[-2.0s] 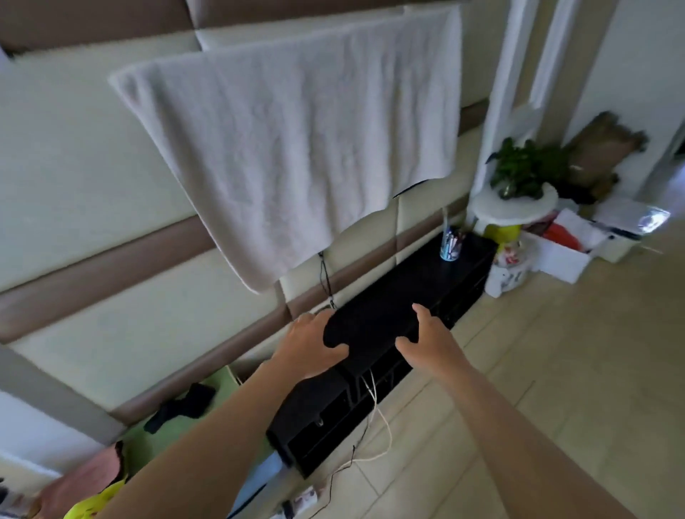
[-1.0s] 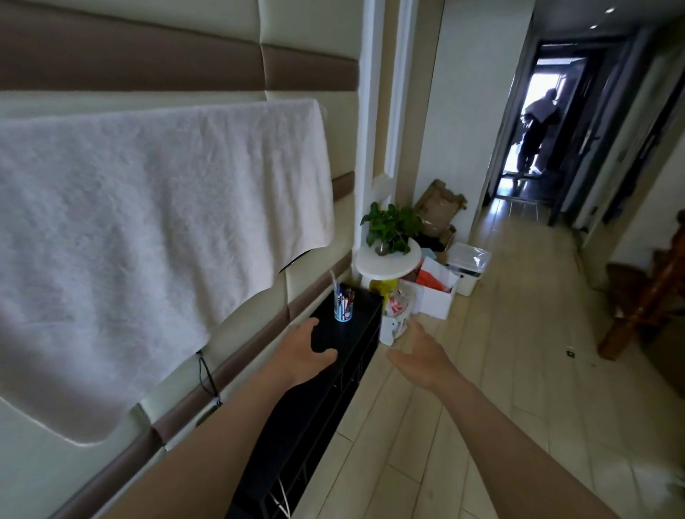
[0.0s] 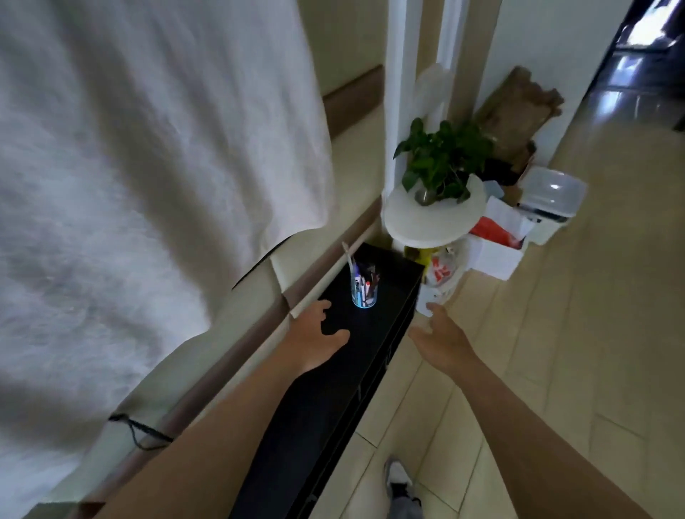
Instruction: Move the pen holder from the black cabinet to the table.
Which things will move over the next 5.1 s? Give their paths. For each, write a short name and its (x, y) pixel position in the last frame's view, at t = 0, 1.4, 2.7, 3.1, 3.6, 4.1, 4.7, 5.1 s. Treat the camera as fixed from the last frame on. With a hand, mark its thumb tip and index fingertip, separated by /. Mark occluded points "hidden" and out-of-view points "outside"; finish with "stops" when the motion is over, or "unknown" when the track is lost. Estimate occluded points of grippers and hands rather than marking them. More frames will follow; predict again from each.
pen holder full of pens: (365, 288) (366, 286) outside outside outside hidden hidden hidden
left hand: (347, 331)/(329, 303) (361, 289)/(361, 282) outside outside outside unknown
right hand: (410, 326)/(427, 301) (369, 290)/(367, 281) outside outside outside unknown

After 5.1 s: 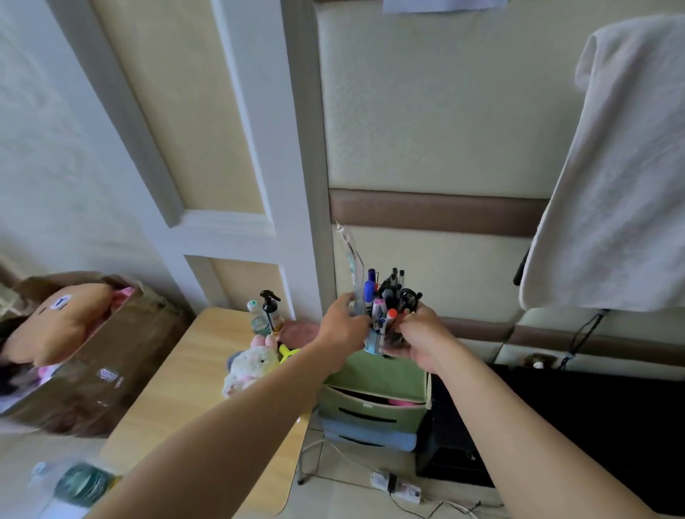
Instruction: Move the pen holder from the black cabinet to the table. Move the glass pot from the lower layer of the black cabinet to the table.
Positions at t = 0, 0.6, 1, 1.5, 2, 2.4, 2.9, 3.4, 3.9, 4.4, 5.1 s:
pen holder full of pens: (383, 316) (219, 288) (211, 300) (229, 317) (240, 316) stops
left hand: (366, 322)/(359, 299) (211, 295)/(221, 284) (201, 307)/(208, 298) (221, 322)/(227, 315) (231, 322)/(238, 314) (211, 315)/(210, 307) (266, 310)/(276, 306) (405, 380)/(420, 368) (603, 474)/(614, 460) (611, 463)/(614, 446) (595, 449)/(604, 433)
right hand: (390, 316)/(383, 312) (228, 303)/(221, 293) (211, 317)/(218, 309) (227, 336)/(234, 331) (229, 351)/(236, 345) (233, 331)/(230, 324) (297, 333)/(316, 322) (477, 463)/(509, 448) outside outside outside

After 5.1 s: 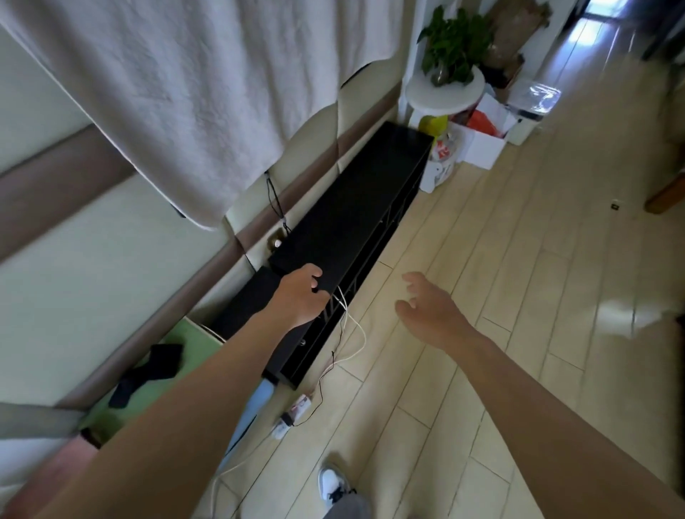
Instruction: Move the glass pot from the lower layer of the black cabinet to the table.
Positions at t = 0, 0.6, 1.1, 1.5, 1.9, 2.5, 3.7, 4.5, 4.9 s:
glass pot with wooden lid: hidden hidden hidden (302, 350) (292, 342) (310, 350) (272, 456) outside outside
left hand: (322, 291)/(319, 273) (297, 312)/(291, 293) (284, 350)/(276, 335) (305, 371)/(298, 359) (299, 370)/(290, 359) (307, 370)/(290, 361) (217, 458)/(216, 478) outside outside
right hand: (401, 300)/(404, 273) (380, 313)/(380, 286) (342, 344)/(339, 325) (314, 352)/(313, 340) (302, 346)/(302, 343) (324, 347)/(327, 349) (320, 442)/(325, 448) outside outside

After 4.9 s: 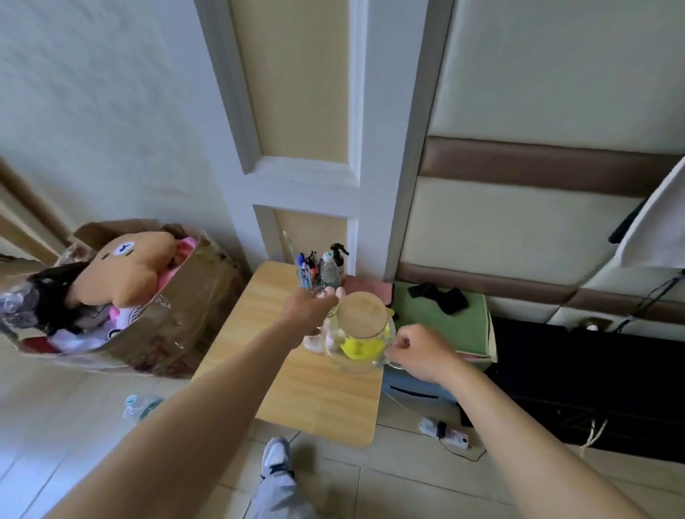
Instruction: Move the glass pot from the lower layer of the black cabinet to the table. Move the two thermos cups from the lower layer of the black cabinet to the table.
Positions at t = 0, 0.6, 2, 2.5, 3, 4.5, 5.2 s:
glass pot with wooden lid: (359, 334) (264, 274) (273, 271) (269, 272) (269, 272) hidden hidden
left hand: (335, 294)/(325, 309) (248, 250)/(250, 251) (253, 253)/(249, 249) (305, 238)/(306, 238) (512, 297)/(512, 292) outside outside
right hand: (388, 352)/(399, 354) (265, 280)/(266, 288) (277, 268)/(286, 270) (321, 260)/(320, 263) (598, 338)/(598, 343) outside unknown

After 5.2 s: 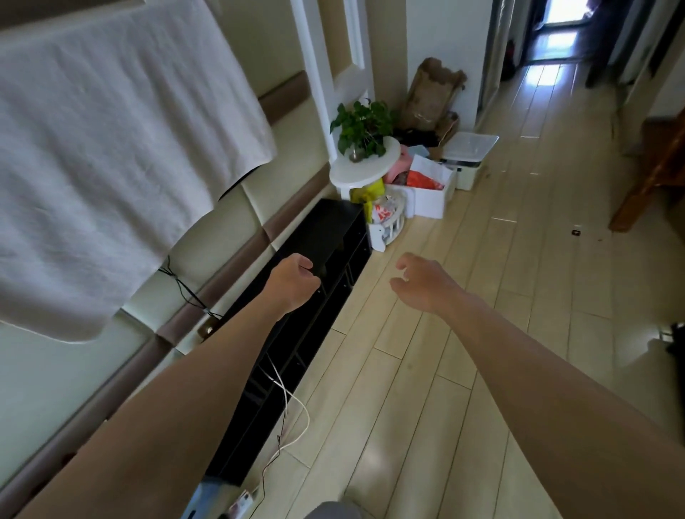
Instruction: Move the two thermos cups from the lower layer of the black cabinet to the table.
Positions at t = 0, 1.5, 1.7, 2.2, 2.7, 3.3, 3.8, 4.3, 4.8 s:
olive green thermos cup: hidden hidden hidden (325, 268) (333, 264) (343, 259) (343, 211) (315, 167) (301, 172)
black thermos cup: hidden hidden hidden (342, 243) (338, 245) (356, 245) (369, 201) (349, 156) (338, 159)
left hand: (314, 278)/(310, 265) (339, 205)/(335, 204) (352, 229)/(347, 230) (338, 265)/(322, 273) (322, 263)/(321, 270) (353, 259)/(338, 260) (355, 216)/(336, 211) (329, 174)/(307, 167) (317, 179)/(288, 171)
right hand: (395, 276)/(396, 263) (366, 186)/(366, 186) (364, 204)/(364, 204) (342, 248)/(345, 235) (331, 250)/(335, 237) (354, 251)/(357, 239) (367, 209)/(371, 196) (344, 165)/(350, 149) (335, 168)/(337, 148)

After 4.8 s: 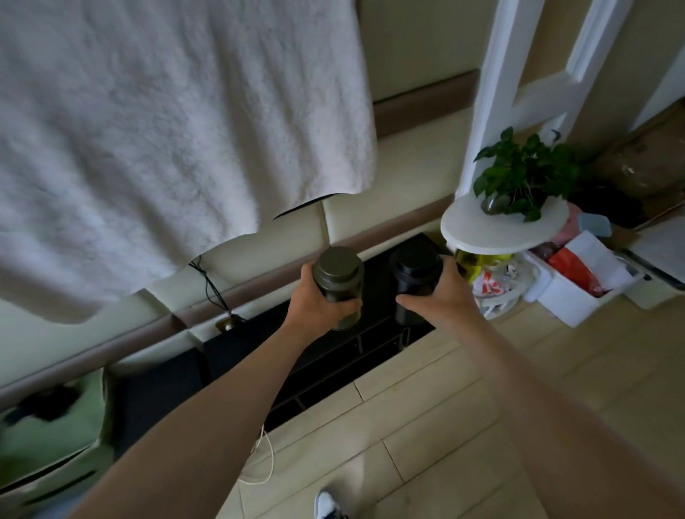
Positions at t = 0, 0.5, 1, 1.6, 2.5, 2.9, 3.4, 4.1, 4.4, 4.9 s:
olive green thermos cup: (339, 284) (163, 332) (7, 386) outside outside outside outside outside outside outside
black thermos cup: (415, 281) (254, 323) (108, 361) outside outside outside outside outside outside outside
left hand: (360, 303)/(328, 267) (191, 352)/(159, 310) (41, 405)/(8, 360) outside outside outside outside outside outside outside
right hand: (399, 299)/(428, 258) (234, 348)/(269, 301) (84, 391)/(126, 335) outside outside outside outside outside outside outside

